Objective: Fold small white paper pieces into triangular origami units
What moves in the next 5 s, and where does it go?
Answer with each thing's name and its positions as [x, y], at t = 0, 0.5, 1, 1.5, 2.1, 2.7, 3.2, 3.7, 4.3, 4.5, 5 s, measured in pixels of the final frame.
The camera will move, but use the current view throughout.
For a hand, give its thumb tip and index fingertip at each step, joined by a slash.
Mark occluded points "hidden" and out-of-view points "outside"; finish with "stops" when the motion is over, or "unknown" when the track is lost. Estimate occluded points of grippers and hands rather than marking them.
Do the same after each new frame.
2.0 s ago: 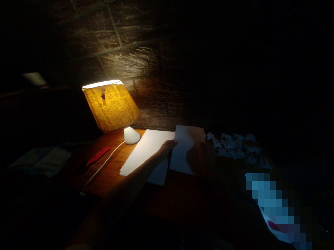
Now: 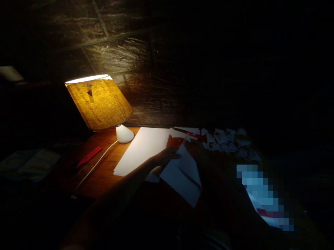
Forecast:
white paper sheet: [183, 174] [183, 173] [185, 170] [185, 171] [183, 170] [184, 170] [183, 159] [182, 154] [177, 142] stops
left hand: [182, 157]/[180, 161] [184, 158]/[179, 162] [184, 155]/[174, 161] [184, 154]/[173, 160] [184, 155]/[171, 159] [184, 156]/[171, 159] [182, 147]/[177, 154] [179, 143]/[174, 150] [171, 134]/[164, 143] stops
right hand: [183, 140]/[183, 145] [184, 139]/[187, 145] [188, 137]/[189, 142] [188, 137]/[189, 142] [190, 134]/[191, 140] [198, 132]/[198, 138] [182, 144]/[186, 148] [182, 145]/[183, 147] [189, 141]/[194, 147] [189, 140]/[194, 146] [192, 139]/[195, 144]

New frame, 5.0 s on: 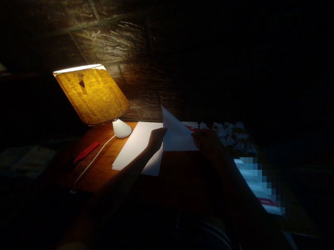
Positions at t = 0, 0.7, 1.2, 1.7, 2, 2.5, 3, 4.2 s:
white paper sheet: [176, 135] [176, 137] [181, 146] [180, 147] [180, 150] [181, 153] [181, 154] [182, 147]
left hand: [169, 127]/[161, 138] [170, 128]/[163, 138] [178, 137]/[173, 145] [176, 135]/[168, 144] [173, 139]/[172, 142] [175, 152]/[179, 157] [177, 151]/[180, 156] [180, 161]/[181, 157]
right hand: [190, 133]/[194, 138] [191, 135]/[192, 137] [183, 142]/[185, 140] [185, 144]/[185, 138] [184, 148]/[183, 141] [182, 149]/[183, 145] [191, 153]/[187, 151] [192, 157]/[193, 158]

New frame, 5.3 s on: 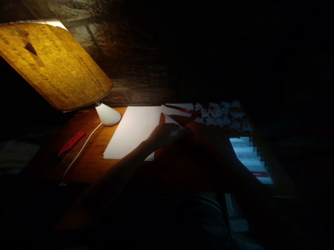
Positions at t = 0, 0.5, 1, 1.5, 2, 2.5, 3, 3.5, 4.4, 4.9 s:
white paper sheet: [176, 128] [176, 128] [176, 128] [178, 130] [178, 131] [178, 129] [178, 130] [179, 130] [180, 137] [180, 132]
left hand: [174, 136]/[178, 133] [179, 136]/[180, 131] [180, 134]/[181, 131] [178, 136]/[180, 132] [174, 137]/[177, 122] [168, 138]/[166, 118] [167, 138]/[162, 122] [168, 137]/[170, 118] [172, 154]/[179, 141] [172, 135]/[178, 131]
right hand: [186, 133]/[186, 133] [187, 136]/[186, 131] [185, 134]/[185, 130] [193, 133]/[192, 129] [196, 134]/[194, 129] [194, 138]/[195, 126] [199, 139]/[195, 126] [197, 137]/[194, 129] [202, 138]/[192, 138] [190, 128]/[188, 129]

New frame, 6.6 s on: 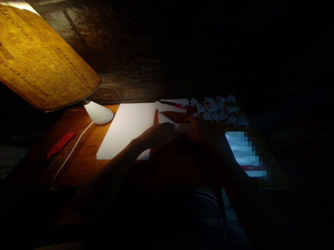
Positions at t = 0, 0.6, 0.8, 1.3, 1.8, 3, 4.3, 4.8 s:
white paper sheet: [176, 128] [175, 128] [174, 128] [172, 127] [170, 129] [178, 114] [170, 126] [172, 125]
left hand: [172, 137]/[177, 139] [167, 137]/[171, 139] [161, 137]/[164, 139] [153, 136]/[155, 138] [152, 125]/[161, 117] [150, 109]/[154, 114] [160, 114]/[159, 118] [165, 127]/[163, 124]
right hand: [182, 134]/[184, 122] [189, 134]/[188, 120] [190, 134]/[188, 122] [190, 135]/[187, 123] [192, 131]/[187, 128] [201, 110]/[209, 98] [175, 112]/[177, 115] [175, 111]/[180, 115]

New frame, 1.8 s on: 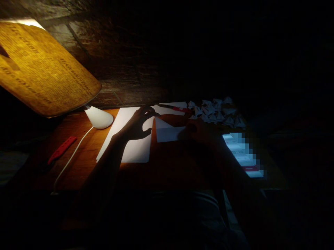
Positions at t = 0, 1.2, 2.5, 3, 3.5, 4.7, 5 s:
white paper sheet: [169, 131] [175, 117] [168, 128] [170, 128] [169, 129] [163, 138] [165, 142]
left hand: [150, 129]/[160, 120] [149, 113]/[153, 118] [158, 117]/[158, 122] [164, 130]/[162, 127] [158, 120]/[159, 123] [153, 121]/[154, 119] [167, 135]/[172, 129]
right hand: [190, 133]/[185, 130] [198, 113]/[206, 101] [172, 116]/[176, 118] [173, 115]/[178, 118] [173, 113]/[174, 115] [172, 125]/[172, 121] [172, 128]/[173, 124]

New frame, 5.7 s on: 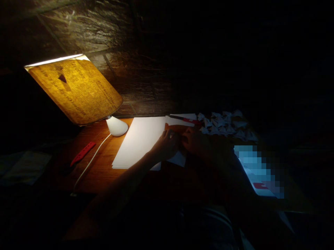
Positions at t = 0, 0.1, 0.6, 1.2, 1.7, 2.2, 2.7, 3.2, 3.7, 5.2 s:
white paper sheet: [176, 153] [176, 152] [173, 153] [167, 152] stops
red-handled knife: [186, 119] [186, 119] [186, 119] [186, 120] [186, 120] [191, 125] [220, 181] [219, 175] [217, 172] [213, 176]
right hand: [182, 139]/[181, 139] [182, 139]/[181, 140] [182, 139]/[179, 138] [189, 122]/[191, 121] [191, 122]/[193, 120] [195, 129]/[195, 127] [214, 177]/[211, 175] [213, 175]/[210, 171] [214, 175]/[208, 165] [208, 175]/[207, 172]

